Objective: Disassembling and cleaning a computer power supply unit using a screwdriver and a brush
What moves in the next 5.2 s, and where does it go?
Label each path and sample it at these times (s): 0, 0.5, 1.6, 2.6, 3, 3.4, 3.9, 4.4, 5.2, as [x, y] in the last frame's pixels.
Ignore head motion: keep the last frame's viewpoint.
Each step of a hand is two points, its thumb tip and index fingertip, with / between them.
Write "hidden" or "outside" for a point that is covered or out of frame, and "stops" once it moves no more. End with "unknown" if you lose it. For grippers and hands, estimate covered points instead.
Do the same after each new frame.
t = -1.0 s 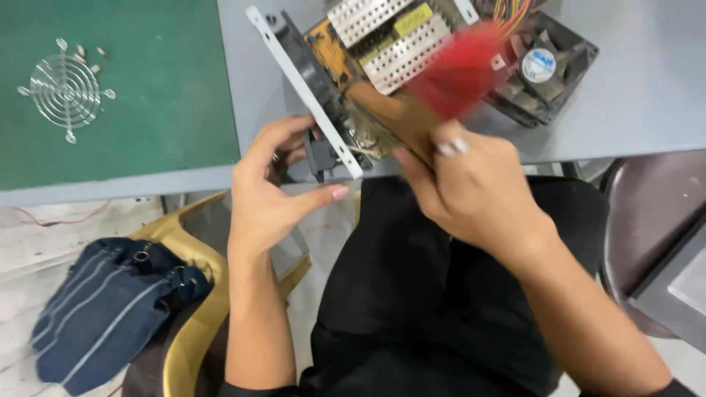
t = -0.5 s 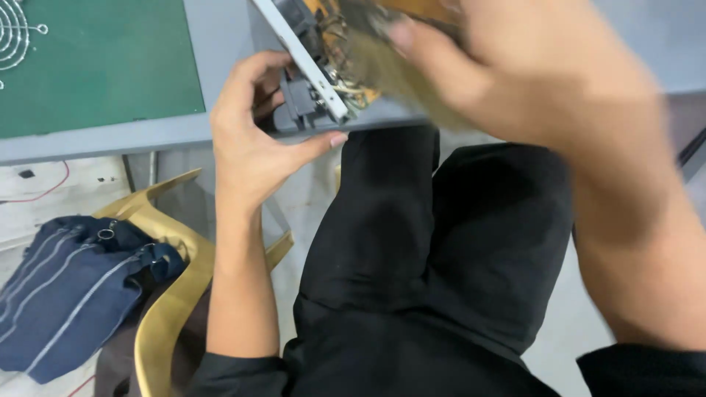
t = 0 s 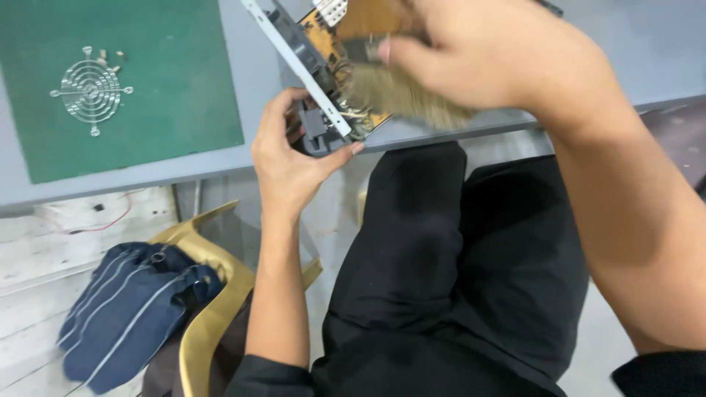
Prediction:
wooden paintbrush with red handle tip: [384, 33] [366, 16] [394, 179] [460, 111] [424, 75] [406, 76] outside outside outside
left hand: [358, 141]/[308, 95] [367, 141]/[314, 93] [359, 142]/[305, 88] [362, 149]/[309, 98] [363, 149]/[311, 102] [365, 150]/[310, 98] [451, 269]/[449, 243] [450, 300]/[452, 256] [418, 195]/[404, 187]
right hand: [380, 54]/[401, 43] [383, 47]/[386, 8] [416, 165]/[408, 150] [434, 148]/[461, 120] [418, 112]/[456, 65] [403, 107]/[425, 64] [703, 50]/outside outside outside

